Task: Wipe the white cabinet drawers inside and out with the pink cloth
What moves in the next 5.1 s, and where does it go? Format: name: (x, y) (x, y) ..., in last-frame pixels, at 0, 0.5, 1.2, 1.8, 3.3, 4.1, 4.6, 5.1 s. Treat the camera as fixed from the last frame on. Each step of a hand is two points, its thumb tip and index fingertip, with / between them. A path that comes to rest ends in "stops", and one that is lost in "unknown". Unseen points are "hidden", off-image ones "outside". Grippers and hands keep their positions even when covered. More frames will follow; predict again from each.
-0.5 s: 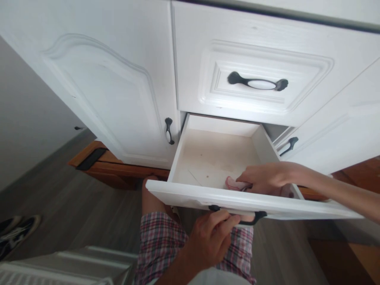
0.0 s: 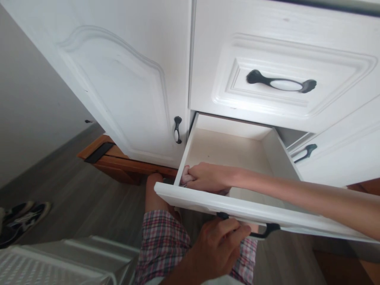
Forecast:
pink cloth: (188, 177) (195, 173) (202, 130) (224, 134) hidden (279, 142) (313, 173) (343, 201)
white drawer with black handle: (240, 190) (245, 189) (244, 190) (244, 189) (242, 189) (244, 186) (244, 161) (240, 147)
left hand: (236, 243)/(247, 230) (235, 244)/(243, 230) (234, 242)/(243, 229) (236, 246)/(243, 227) (231, 235)/(247, 227) (234, 225)/(245, 219) (232, 184)/(241, 174) (232, 160)/(240, 147)
right hand: (188, 187)/(196, 191) (194, 159)/(191, 154) (206, 129)/(201, 117) (230, 129)/(219, 123) (287, 204)/(280, 203) (284, 130)/(266, 126) unknown

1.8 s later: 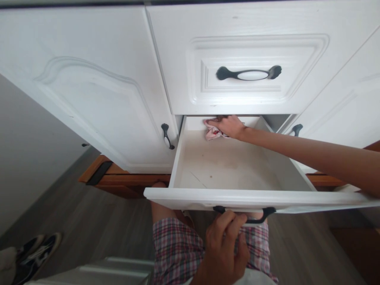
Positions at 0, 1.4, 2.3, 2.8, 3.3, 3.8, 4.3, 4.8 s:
pink cloth: (214, 131) hidden (258, 129) (299, 152) (334, 173) (267, 120) (185, 140) (252, 151)
white drawer with black handle: (239, 180) (237, 180) (239, 178) (236, 154) (231, 141) stops
left hand: (238, 237)/(242, 217) (233, 227)/(245, 216) (235, 217)/(244, 209) (228, 178)/(234, 166) (225, 154)/(229, 141) (202, 173)/(207, 166) (167, 190)/(167, 185) (166, 192)/(164, 188)
right hand: (218, 125)/(207, 121) (281, 186)/(276, 187) (260, 116)/(245, 116) unknown

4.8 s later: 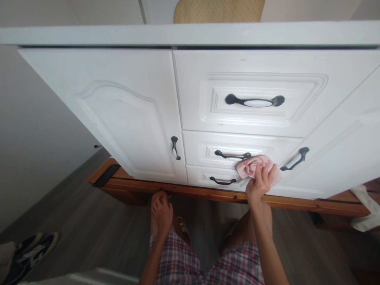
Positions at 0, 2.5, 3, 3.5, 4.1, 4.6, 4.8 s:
pink cloth: (256, 169) (245, 144) (245, 145) (245, 144) (257, 159) (236, 205) (223, 205)
black smartphone: (106, 176) hidden hidden (131, 186) (137, 193) (156, 193) (158, 193)
right hand: (256, 174)/(253, 165) (242, 153)/(243, 140) (242, 154)/(242, 140) (245, 154)/(243, 141) (257, 161)/(265, 147) (242, 203)/(236, 193) (227, 197)/(222, 193)

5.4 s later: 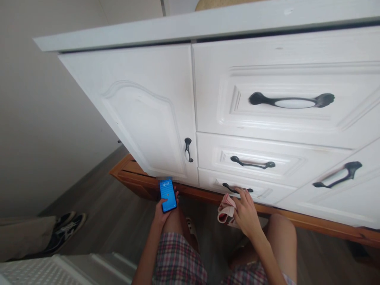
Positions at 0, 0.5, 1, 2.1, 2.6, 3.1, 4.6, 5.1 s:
pink cloth: (227, 211) (228, 214) (226, 254) (283, 257) (232, 203) (211, 181) hidden hidden
white drawer with black handle: (239, 187) (240, 189) (243, 208) (234, 224) stops
left hand: (167, 198)/(169, 187) (159, 192)/(170, 187) stops
right hand: (237, 206)/(230, 200) (237, 209)/(229, 201) (240, 250)/(230, 235) (276, 261)/(265, 239) unknown

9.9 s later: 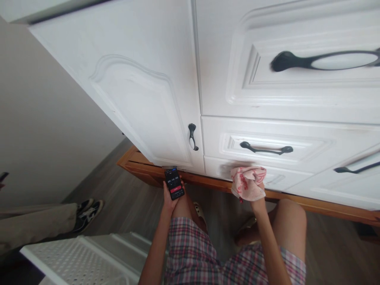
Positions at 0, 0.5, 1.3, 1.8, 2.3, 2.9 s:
pink cloth: hidden hidden (217, 181) (264, 186) (274, 177) (210, 172)

